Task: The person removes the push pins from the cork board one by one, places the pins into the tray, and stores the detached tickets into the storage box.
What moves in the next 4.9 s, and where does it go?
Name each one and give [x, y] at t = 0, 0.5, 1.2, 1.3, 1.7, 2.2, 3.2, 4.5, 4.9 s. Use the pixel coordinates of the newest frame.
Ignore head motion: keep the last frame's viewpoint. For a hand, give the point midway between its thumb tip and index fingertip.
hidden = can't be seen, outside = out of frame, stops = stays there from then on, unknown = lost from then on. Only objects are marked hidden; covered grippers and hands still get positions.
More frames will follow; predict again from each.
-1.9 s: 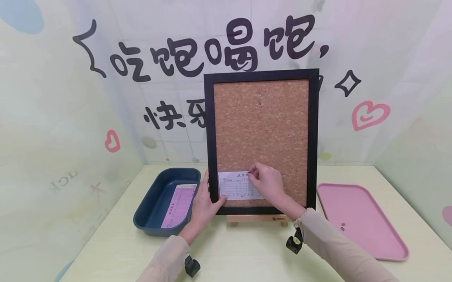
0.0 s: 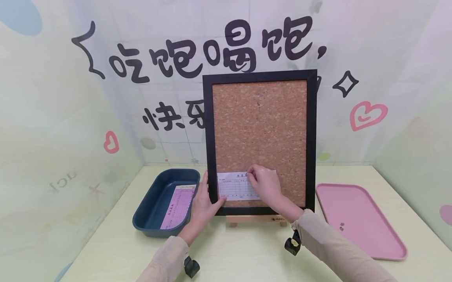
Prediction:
white paper ticket: [246, 186] [246, 186] [246, 186] [246, 186] [246, 186] [247, 186] [247, 187] [242, 183] [220, 182]
left hand: [210, 184] [210, 184] [210, 184] [210, 184] [210, 184] [209, 181] [219, 181] [209, 183] [187, 186]
right hand: [242, 174] [242, 174] [243, 175] [242, 177] [245, 184] [253, 187] [256, 189] [268, 190] [291, 192]

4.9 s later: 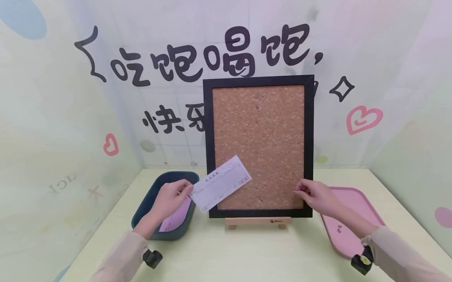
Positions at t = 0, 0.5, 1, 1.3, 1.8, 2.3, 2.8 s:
white paper ticket: [220, 184] [190, 186] [170, 189] [166, 193] [168, 208] [177, 204] [178, 206]
left hand: [187, 188] [156, 192] [138, 199] [139, 203] [146, 211] [152, 210] [155, 214]
right hand: [289, 194] [317, 194] [333, 201] [335, 207] [337, 214] [337, 226] [340, 233]

